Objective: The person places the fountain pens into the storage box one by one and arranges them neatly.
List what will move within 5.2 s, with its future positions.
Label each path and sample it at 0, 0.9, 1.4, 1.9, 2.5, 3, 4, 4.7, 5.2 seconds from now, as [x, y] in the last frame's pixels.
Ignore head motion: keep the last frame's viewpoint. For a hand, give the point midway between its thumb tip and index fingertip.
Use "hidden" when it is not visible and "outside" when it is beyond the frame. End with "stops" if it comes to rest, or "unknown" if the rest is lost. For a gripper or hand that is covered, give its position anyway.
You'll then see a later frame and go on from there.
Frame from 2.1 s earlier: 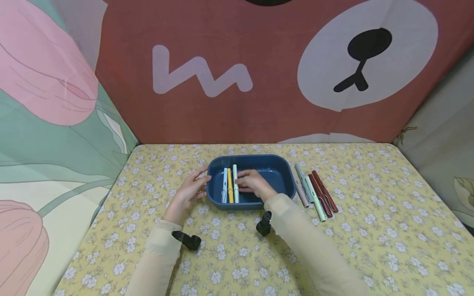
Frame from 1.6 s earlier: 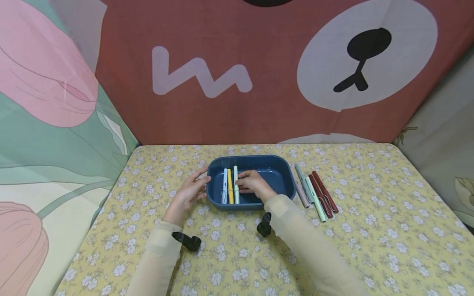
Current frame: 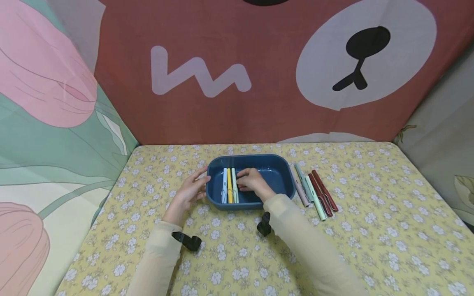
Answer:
right hand: [238, 179] [241, 169] [245, 166] [256, 162] [279, 152] [298, 156] [319, 168] [326, 175] [324, 178]

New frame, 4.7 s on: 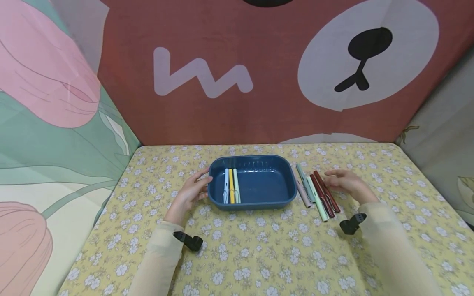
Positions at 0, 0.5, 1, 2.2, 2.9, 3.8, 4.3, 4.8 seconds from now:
dark red fountain pen: [327, 192] [327, 192] [327, 191] [328, 191] [328, 182] [317, 170] [313, 171] [312, 172]
right hand: [328, 176] [326, 179] [324, 182] [325, 183] [327, 174] [321, 160] [316, 163] [315, 164]

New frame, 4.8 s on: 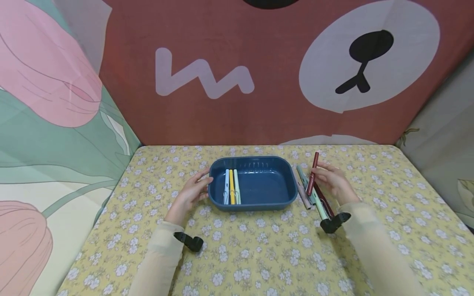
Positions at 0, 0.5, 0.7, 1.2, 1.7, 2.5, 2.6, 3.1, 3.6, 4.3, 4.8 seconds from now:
dark red fountain pen: [313, 173] [312, 175] [313, 172] [311, 164] [301, 160] [280, 164] [277, 164] [266, 170] [254, 174] [246, 180] [244, 182]
right hand: [315, 166] [314, 166] [314, 164] [313, 157] [304, 152] [283, 155] [280, 156] [268, 162] [257, 166] [248, 172] [246, 175]

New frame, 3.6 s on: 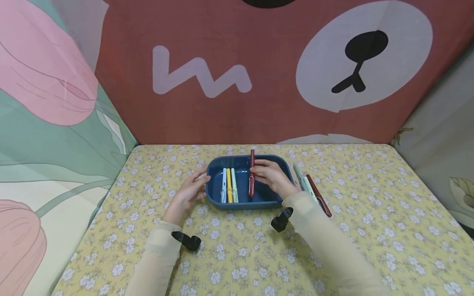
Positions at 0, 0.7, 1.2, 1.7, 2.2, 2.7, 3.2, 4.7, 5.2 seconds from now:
dark red fountain pen: [252, 173] [243, 179] [241, 180] [240, 182] stops
right hand: [254, 165] [245, 171] [243, 174] [240, 177] [241, 179] [240, 180] [239, 182] [249, 171] [282, 159]

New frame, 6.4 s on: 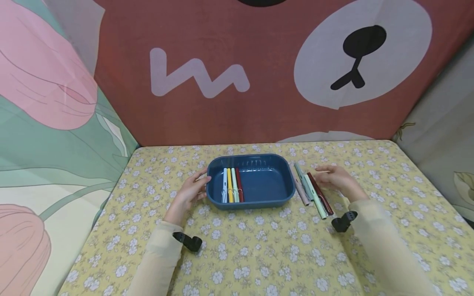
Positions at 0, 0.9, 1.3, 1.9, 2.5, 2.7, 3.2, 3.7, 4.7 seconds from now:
dark red fountain pen: [321, 193] [321, 193] [321, 194] [321, 194] [323, 186] [324, 181] [318, 167] [301, 160] [270, 164]
right hand: [318, 173] [318, 180] [316, 182] [317, 183] [320, 175] [321, 169] [319, 155] [304, 148] [273, 153]

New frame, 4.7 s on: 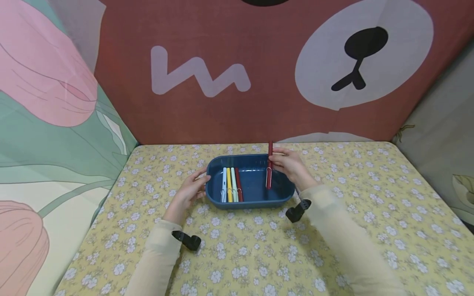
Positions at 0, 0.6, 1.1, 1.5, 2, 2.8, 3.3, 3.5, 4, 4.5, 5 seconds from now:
dark red fountain pen: [270, 164] [254, 173] [247, 178] [244, 180] [244, 182] stops
right hand: [273, 153] [257, 160] [249, 167] [245, 171] [245, 174] [246, 177] [246, 178] [246, 178] [246, 180] [246, 178] [245, 171]

